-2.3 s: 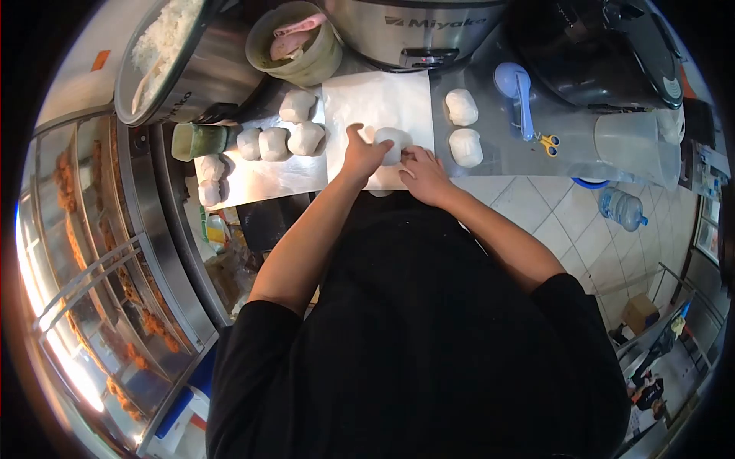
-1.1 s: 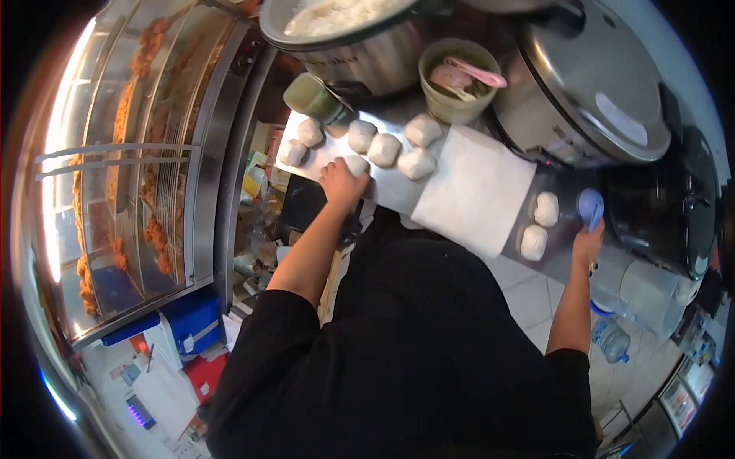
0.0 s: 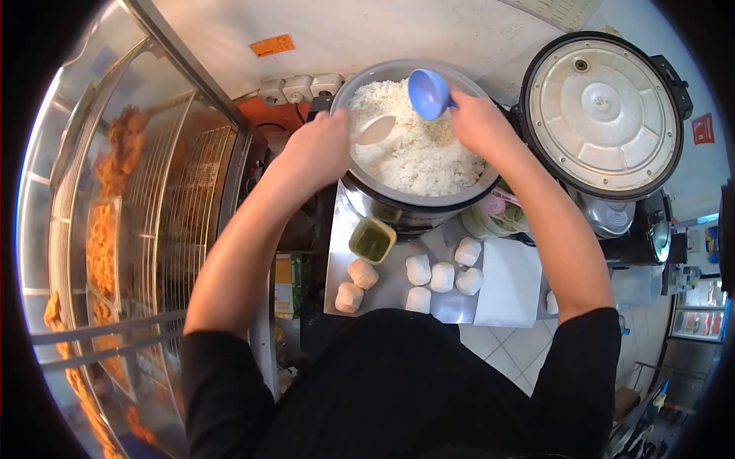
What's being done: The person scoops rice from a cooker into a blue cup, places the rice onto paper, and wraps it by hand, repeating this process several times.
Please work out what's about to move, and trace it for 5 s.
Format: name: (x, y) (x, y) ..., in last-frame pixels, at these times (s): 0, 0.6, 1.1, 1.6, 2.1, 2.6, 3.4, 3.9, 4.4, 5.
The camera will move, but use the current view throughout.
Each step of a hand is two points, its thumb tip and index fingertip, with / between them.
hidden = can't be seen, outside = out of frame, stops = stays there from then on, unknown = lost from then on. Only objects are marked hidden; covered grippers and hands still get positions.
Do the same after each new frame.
blue plastic rice scoop cup: (431, 95) (368, 123) (388, 150) (442, 107) (445, 117) (492, 122) (511, 287) (583, 257) (584, 264) (584, 264)
white rice paddle: (370, 132) (327, 181) (320, 163) (422, 136) (437, 106) (407, 116) (390, 126) stops
paper-wrapped rice portion: hidden hidden hidden hidden hidden hidden hidden (511, 285) (512, 284) (513, 300)
left hand: (339, 145)/(336, 132) (338, 207)/(351, 209) (323, 190)/(336, 194) (398, 145)/(385, 170) (418, 125)/(407, 144) (400, 130)/(391, 132) (477, 324)/(483, 312) (494, 318)/(496, 310) (508, 297)/(506, 293) (500, 324)/(504, 321)
right hand: (460, 109)/(451, 89) (401, 120)/(376, 105) (413, 152)/(402, 151) (439, 146)/(436, 143) (442, 142)/(438, 139) (481, 152)/(478, 150) (514, 312)/(520, 294) (581, 274)/(591, 262) (522, 315)/(527, 299) (531, 331)/(531, 324)

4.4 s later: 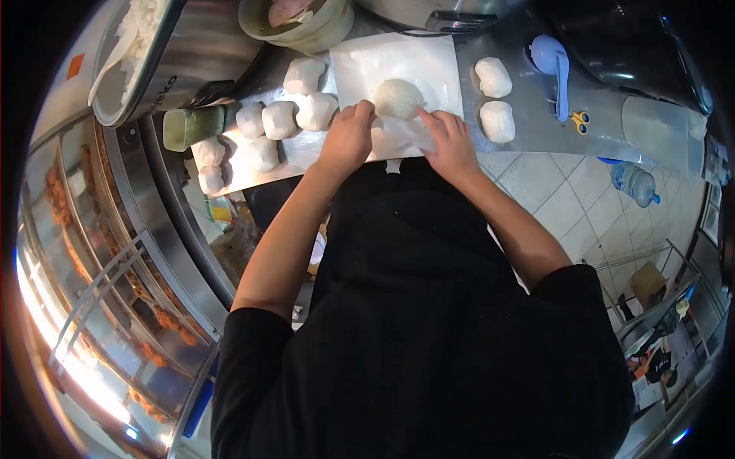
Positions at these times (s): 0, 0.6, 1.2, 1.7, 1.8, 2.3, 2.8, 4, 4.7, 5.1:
paper-wrapped rice portion: (397, 99) (402, 122) (404, 121) (400, 120) (399, 117) (404, 128) (403, 111) (414, 110) (367, 120) (320, 160)
left hand: (374, 121)/(368, 115) (368, 164)/(371, 158) (369, 118)/(358, 116) (368, 93)/(371, 79) (366, 97)/(367, 88) (370, 150)/(379, 139) (377, 122)/(366, 99) (423, 119)/(409, 128) (363, 131)/(380, 105) (337, 163)/(310, 158)
right hand: (423, 144)/(420, 118) (443, 171)/(435, 160) (433, 120)/(442, 110) (429, 89)/(417, 75) (432, 94)/(421, 83) (437, 149)/(432, 140) (428, 117)/(430, 99) (425, 149)/(427, 128) (410, 156)/(388, 111) (497, 90)/(518, 68)

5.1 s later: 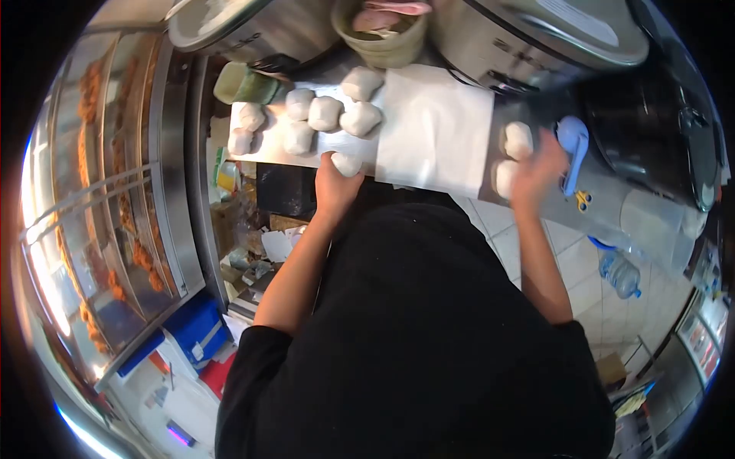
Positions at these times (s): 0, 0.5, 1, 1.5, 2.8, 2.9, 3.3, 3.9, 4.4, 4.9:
blue plastic rice scoop cup: (573, 143) (596, 175) outside outside outside outside outside outside outside (434, 129)
white rice paddle: outside outside outside (169, 51) (179, 5) outside outside outside (206, 1) (206, 1)
paper-wrapped rice portion: (346, 163) (342, 146) stops
left hand: (363, 169)/(341, 156) (318, 130)/(298, 113) outside (162, 64)/(169, 66) (150, 33)/(160, 40) (157, 24)/(167, 33) outside outside (164, 31)/(158, 25) (385, 178)/(392, 164)
right hand: (519, 151)/(543, 138) (571, 188)/(582, 188) outside outside (188, 1)/(196, 2) (192, 1)/outside outside outside (267, 4)/(255, 26) (435, 164)/(441, 137)

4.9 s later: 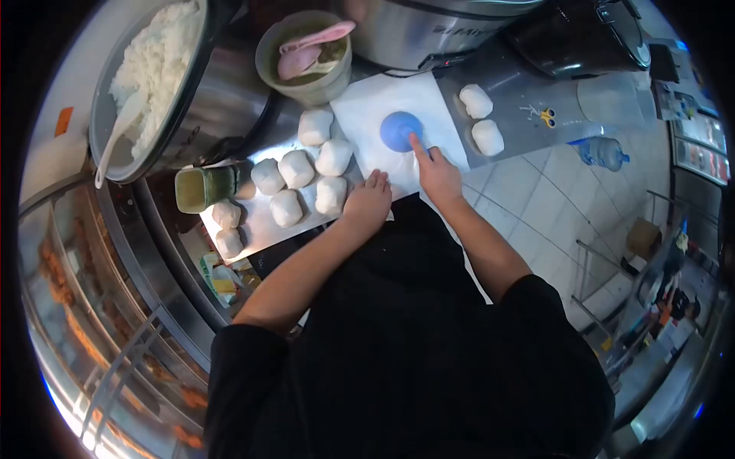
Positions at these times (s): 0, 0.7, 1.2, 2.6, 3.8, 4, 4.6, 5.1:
blue plastic rice scoop cup: (402, 132) (503, 81) stops
paper-wrapped rice portion: hidden (407, 132) (407, 132) (409, 153) stops
left hand: (386, 199)/(384, 183) (404, 184)/(400, 178) (404, 177)/(402, 173) (376, 130)/(370, 114) (388, 154)/(390, 146) (385, 141)/(382, 139) (393, 180)/(395, 172) (383, 157)/(375, 148)
right hand: (423, 162)/(415, 136) (473, 143)/(468, 122) (449, 163)/(444, 158) (423, 114)/(417, 98) (436, 145)/(430, 133) (436, 135)/(432, 122) (445, 161)/(437, 157) (434, 145)/(432, 136)

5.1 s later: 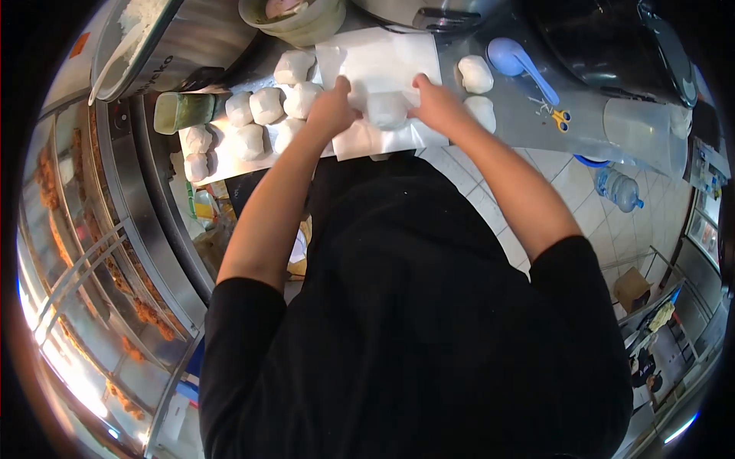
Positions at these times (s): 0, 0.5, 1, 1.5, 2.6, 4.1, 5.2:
paper-wrapped rice portion: (387, 110) (385, 113) (402, 104) (538, 158) hidden (535, 103) (535, 103)
left hand: (355, 110)/(350, 98) (359, 120)/(359, 118) (408, 107)/(385, 118) (561, 191)/(573, 170) (614, 66)/(591, 48) (612, 260)/(603, 262) (402, 242)/(401, 234)
right hand: (413, 109)/(414, 98) (407, 129)/(408, 116) (407, 140)/(410, 128) (566, 225)/(583, 203) (717, 182)/(714, 176) (655, 171)/(655, 165) (531, 57)/(518, 39)

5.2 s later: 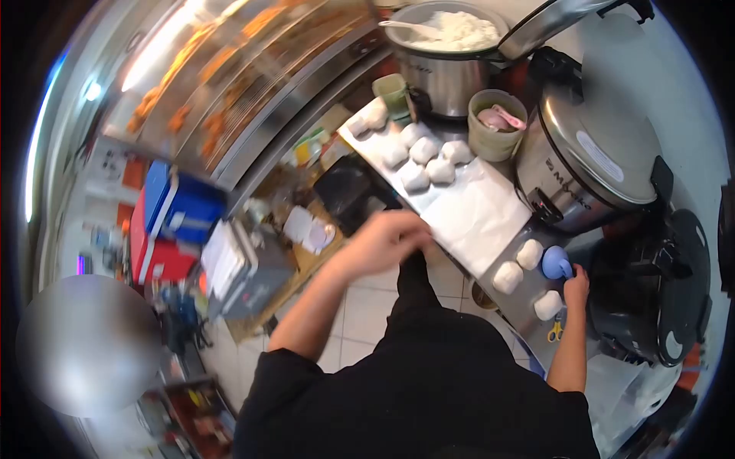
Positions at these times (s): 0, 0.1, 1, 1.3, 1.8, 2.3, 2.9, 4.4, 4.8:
blue plastic rice scoop cup: (558, 264) (558, 263) (434, 1) (439, 18) (409, 32) (426, 4) outside (436, 5) (423, 14)
white rice paddle: (416, 29) (416, 29) outside (385, 34) (387, 37) (408, 9) (362, 9) (434, 6) (426, 13)
left hand: (424, 239)/(426, 236) (381, 139)/(388, 140) (376, 8)/(380, 11) (372, 37)/(376, 46) (373, 41)/(378, 50) (390, 11)/(388, 23) (352, 21)/(352, 32) (423, 11)/(425, 24) (422, 14)/(421, 15)
right hand: (573, 280)/(576, 264) (570, 288)/(575, 271) (454, 18)/(467, 14) (458, 31)/(466, 25) (421, 37)/(424, 41) (422, 21)/(428, 25) (442, 10)/outside (435, 23)/(447, 24) (429, 32)/(429, 35)

